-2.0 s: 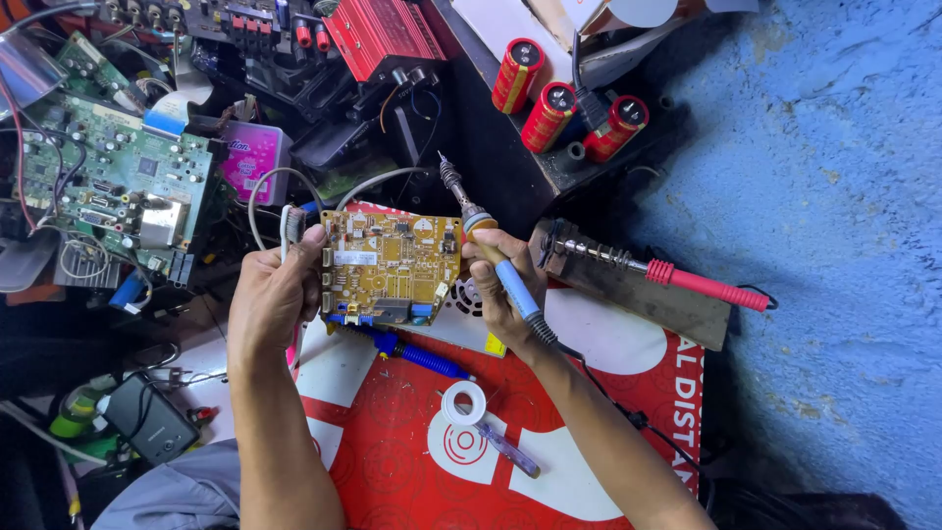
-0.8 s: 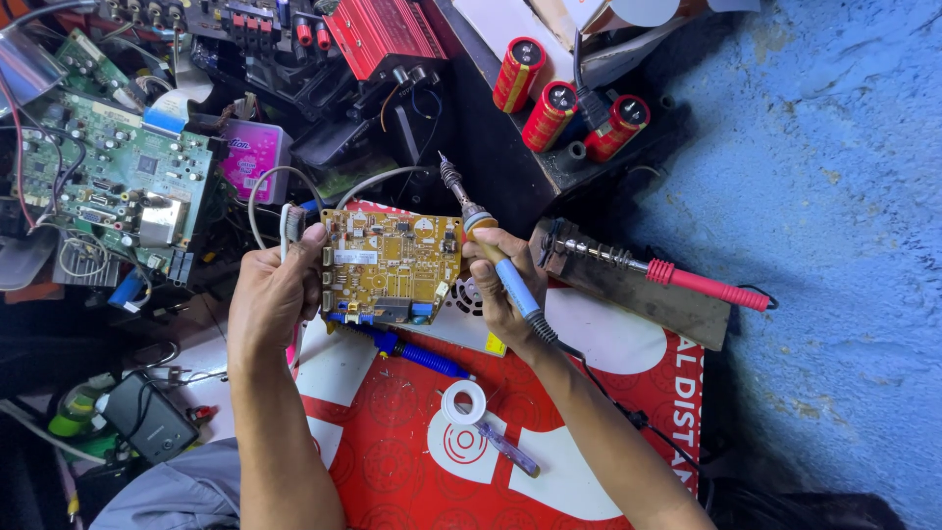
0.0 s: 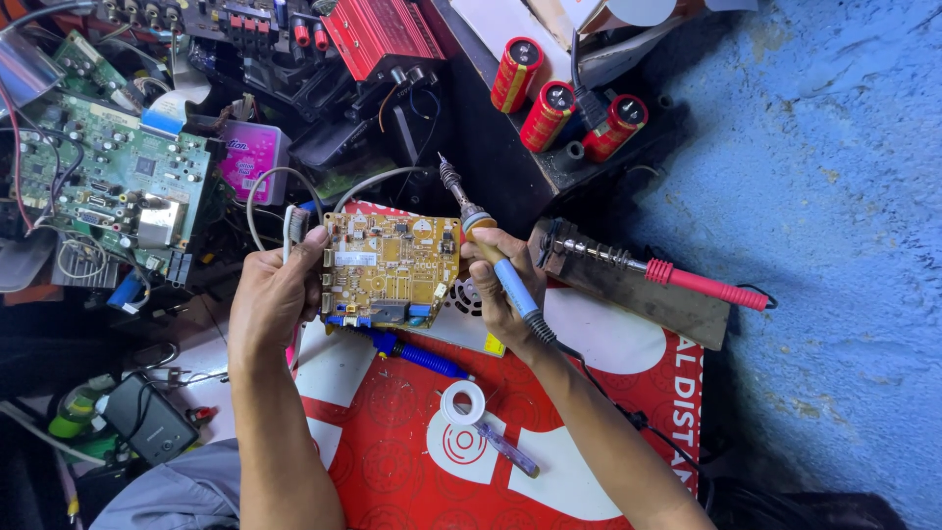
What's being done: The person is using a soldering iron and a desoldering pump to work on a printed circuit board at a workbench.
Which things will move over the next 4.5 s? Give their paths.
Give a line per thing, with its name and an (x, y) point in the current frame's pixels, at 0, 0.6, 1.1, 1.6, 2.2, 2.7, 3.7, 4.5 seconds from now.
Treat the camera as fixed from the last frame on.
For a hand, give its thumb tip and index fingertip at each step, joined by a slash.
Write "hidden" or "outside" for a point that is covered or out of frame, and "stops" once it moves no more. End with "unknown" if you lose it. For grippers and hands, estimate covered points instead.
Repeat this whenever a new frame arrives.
yellow-green circuit board: (389, 268) (388, 268) (388, 262) (390, 263) (387, 276) (384, 272) (380, 290) (379, 291)
left hand: (322, 234)/(320, 280) (321, 232)/(319, 280) (320, 227)/(316, 283) (311, 223)/(322, 278) (308, 238)/(321, 244) (302, 229)/(323, 238) (318, 257)/(329, 250) (319, 258)/(331, 250)

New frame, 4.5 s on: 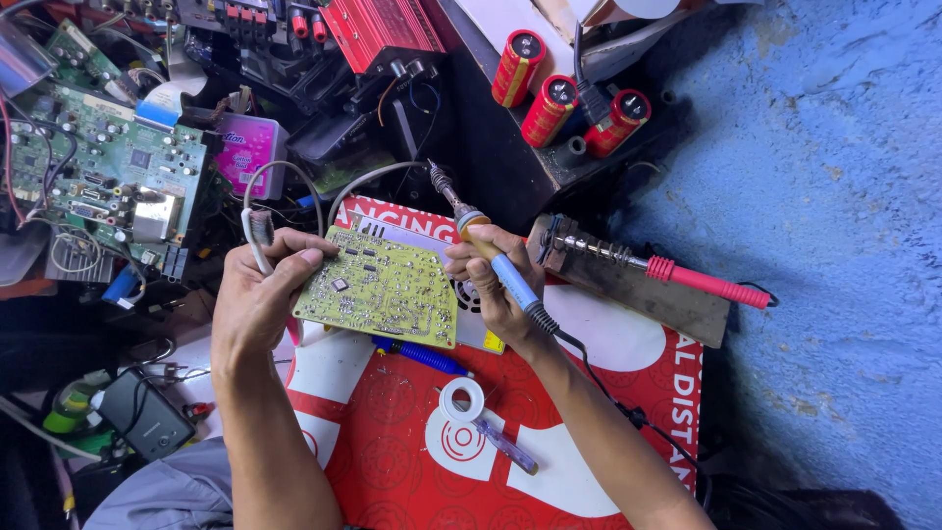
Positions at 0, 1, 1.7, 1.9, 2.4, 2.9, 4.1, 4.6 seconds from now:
yellow-green circuit board: (377, 287) (371, 296) (371, 273) (372, 268) (376, 261) stops
left hand: (316, 254)/(328, 245) (321, 261)/(328, 247) (314, 236)/(321, 215) (316, 232)/(321, 212) stops
right hand: (475, 259)/(470, 231) (470, 265)/(470, 233) (426, 313)/(470, 226) (426, 318)/(472, 224) (430, 307)/(474, 222) (436, 306)/(475, 222) (433, 324)/(478, 224) (438, 315)/(487, 221)

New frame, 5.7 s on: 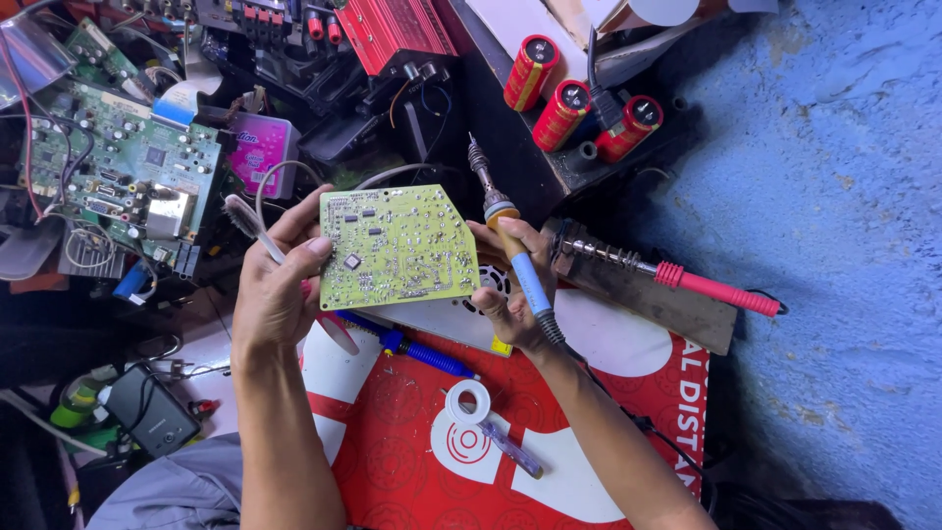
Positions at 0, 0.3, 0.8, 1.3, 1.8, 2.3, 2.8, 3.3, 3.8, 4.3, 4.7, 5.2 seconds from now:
left hand: (329, 240)/(328, 191) (329, 242)/(325, 189) (323, 262)/(322, 212) (324, 273)/(335, 217) (322, 266)/(337, 213) (326, 263)/(345, 214) (326, 264)/(341, 207) (324, 263)/(337, 205) (323, 264)/(336, 209) (324, 265)/(337, 206) (323, 265)/(332, 203) (321, 264)/(326, 201)
right hand: (472, 296)/(502, 219) (476, 288)/(503, 221) (479, 281)/(499, 221) (487, 274)/(499, 226) (490, 269)/(499, 225) (493, 273)/(501, 224) (488, 273)/(496, 223) (488, 272)/(497, 225) (488, 272)/(496, 225) (487, 271)/(496, 223) (489, 267)/(496, 226) (486, 263)/(494, 226)

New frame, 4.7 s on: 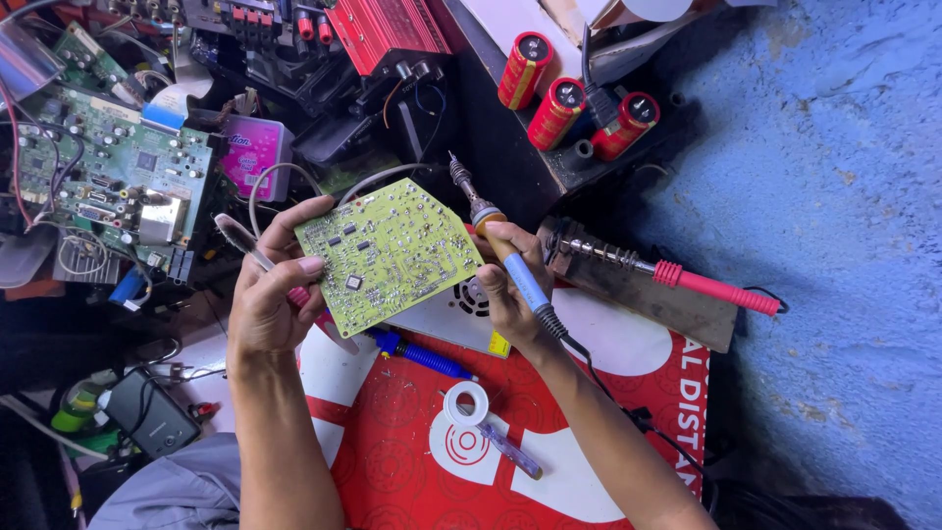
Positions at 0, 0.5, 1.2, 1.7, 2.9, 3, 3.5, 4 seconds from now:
left hand: (317, 267)/(325, 205) (315, 267)/(319, 203) (313, 264)/(324, 207) (312, 264)/(325, 206) (308, 267)/(309, 196) stops
right hand: (483, 267)/(490, 226) (481, 264)/(489, 226) (478, 268)/(487, 224) (473, 270)/(487, 223) (471, 269)/(488, 223) (470, 269)/(487, 223) (470, 269)/(487, 223) (507, 256)/(487, 230)

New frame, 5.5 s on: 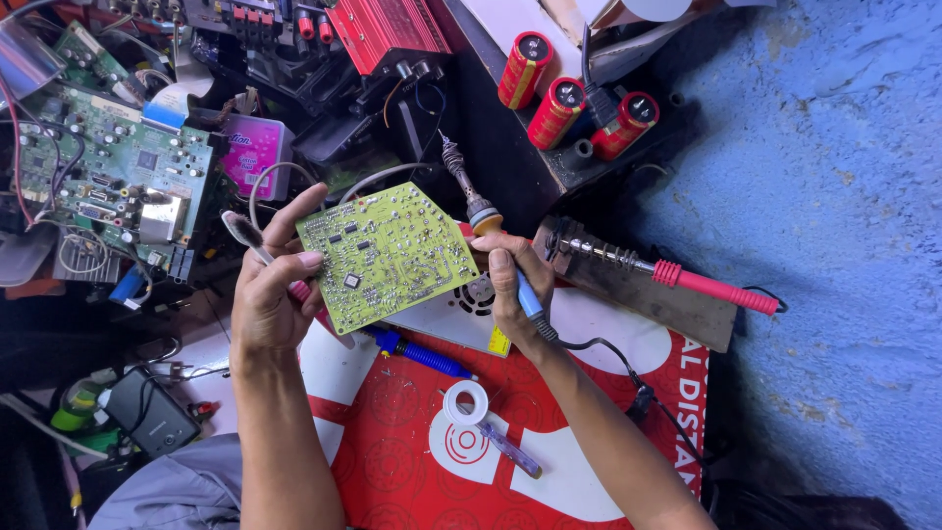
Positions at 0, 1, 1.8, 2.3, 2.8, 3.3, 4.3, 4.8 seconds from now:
yellow-green circuit board: (386, 256) (389, 268) (415, 277) stops
blue-handled soldering iron: (492, 233) (505, 228) (496, 236) (496, 240) (495, 244) (485, 254) (497, 239) (495, 239)
pink and white toothbrush: (289, 278) (293, 285) (287, 255) (405, 344) (429, 368) (427, 382) stops
left hand: (315, 266)/(317, 200) (325, 268)/(333, 211) (331, 234)/(281, 207) (437, 335)/(411, 332) (443, 324)/(418, 317) (446, 187)/(384, 70) (513, 205)/(464, 90) (511, 202)/(465, 91)
right hand: (500, 249)/(477, 244) (505, 250)/(483, 238) (499, 255)/(478, 243) (496, 263)/(479, 249) (497, 267)/(476, 255) (495, 276)/(471, 266) (502, 265)/(481, 251) (501, 264)/(480, 250)

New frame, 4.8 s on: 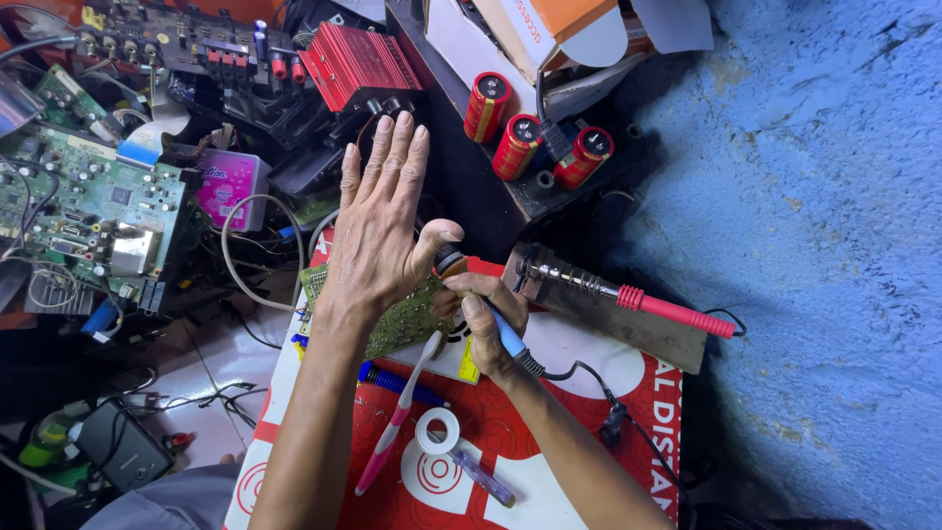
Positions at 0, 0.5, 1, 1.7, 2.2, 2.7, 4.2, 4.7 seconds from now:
yellow-green circuit board: (386, 306) (386, 306) (386, 306) (386, 306) (386, 306) (386, 306) (372, 285) (372, 284)
pink and white toothbrush: (399, 412) (399, 412) (399, 412) (399, 412) (399, 412) (399, 412) (292, 244) (279, 253)
right hand: (463, 297)/(444, 284) (463, 300)/(443, 284) (468, 305)/(444, 291) (469, 306)/(444, 291) (467, 304)/(444, 290) (459, 287)/(440, 270) (434, 314)/(430, 274) (421, 320)/(433, 284)

